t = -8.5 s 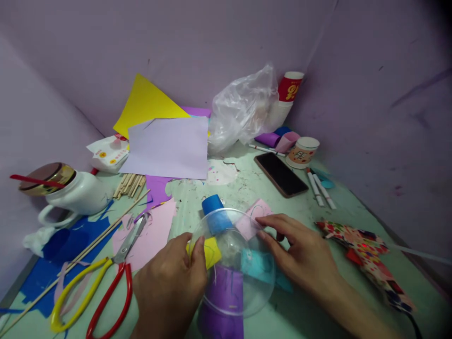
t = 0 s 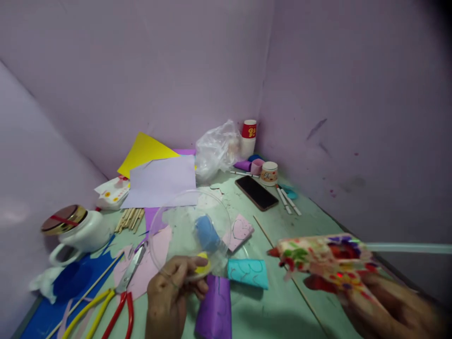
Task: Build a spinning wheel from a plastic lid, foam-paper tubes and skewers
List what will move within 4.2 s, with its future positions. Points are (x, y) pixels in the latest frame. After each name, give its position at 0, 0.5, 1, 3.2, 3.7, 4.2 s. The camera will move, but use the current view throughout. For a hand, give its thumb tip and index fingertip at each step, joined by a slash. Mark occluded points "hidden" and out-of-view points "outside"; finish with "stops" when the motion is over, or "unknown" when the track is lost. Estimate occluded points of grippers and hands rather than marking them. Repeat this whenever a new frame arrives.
clear round plastic lid: (191, 235) (212, 246) (213, 248) hidden (227, 241) (229, 243)
floral hot glue gun: hidden hidden (271, 259) (302, 263) (296, 262) (290, 262)
left hand: (189, 261)/(200, 267) (215, 276)/(218, 270) (213, 277)/(218, 272) unknown

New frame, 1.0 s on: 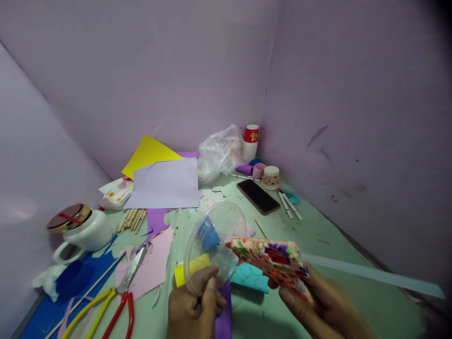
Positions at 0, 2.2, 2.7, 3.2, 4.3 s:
clear round plastic lid: (215, 249) hidden (229, 242) (231, 244) (216, 252)
floral hot glue gun: (273, 261) (303, 265) (297, 265) (292, 264) hidden
right hand: (281, 289)/(267, 281) (305, 303)/(289, 284) unknown

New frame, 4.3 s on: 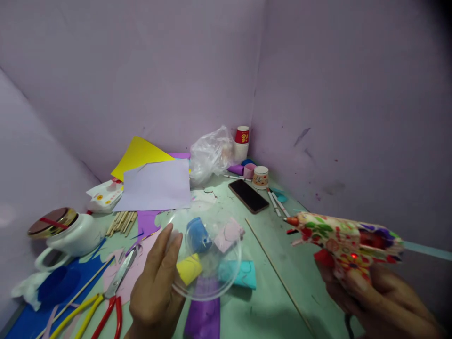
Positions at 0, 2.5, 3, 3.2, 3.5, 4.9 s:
clear round plastic lid: (202, 251) (232, 259) (248, 267) (244, 265) (199, 252) (209, 271)
floral hot glue gun: hidden hidden hidden hidden (310, 258) (282, 234)
left hand: (180, 261)/(183, 237) (208, 309)/(221, 286) (221, 312)/(225, 283) (213, 301)/(225, 286) (193, 264)/(196, 257) unknown

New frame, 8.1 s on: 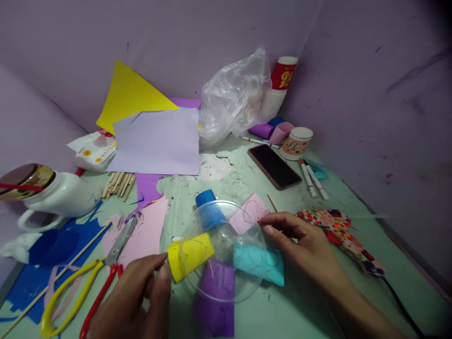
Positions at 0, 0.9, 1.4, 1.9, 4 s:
clear round plastic lid: (225, 250) (231, 249) (231, 249) (231, 249) (221, 280)
left hand: (165, 268)/(168, 259) (144, 256)/(138, 291) (156, 269)/(151, 283) outside/(194, 291) (167, 268)/(177, 253)
right hand: (266, 226)/(260, 223) (270, 225)/(272, 224) (280, 221)/(283, 223) (277, 222)/(282, 222) (266, 237)/(252, 224)

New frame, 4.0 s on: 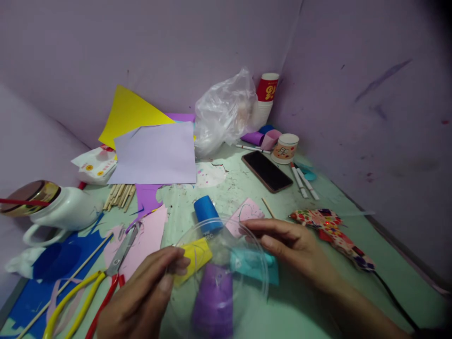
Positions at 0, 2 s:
clear round plastic lid: (218, 281) (222, 255)
left hand: (167, 272)/(176, 257) (182, 273)/(184, 260)
right hand: (258, 238)/(245, 226) (262, 236)/(258, 226)

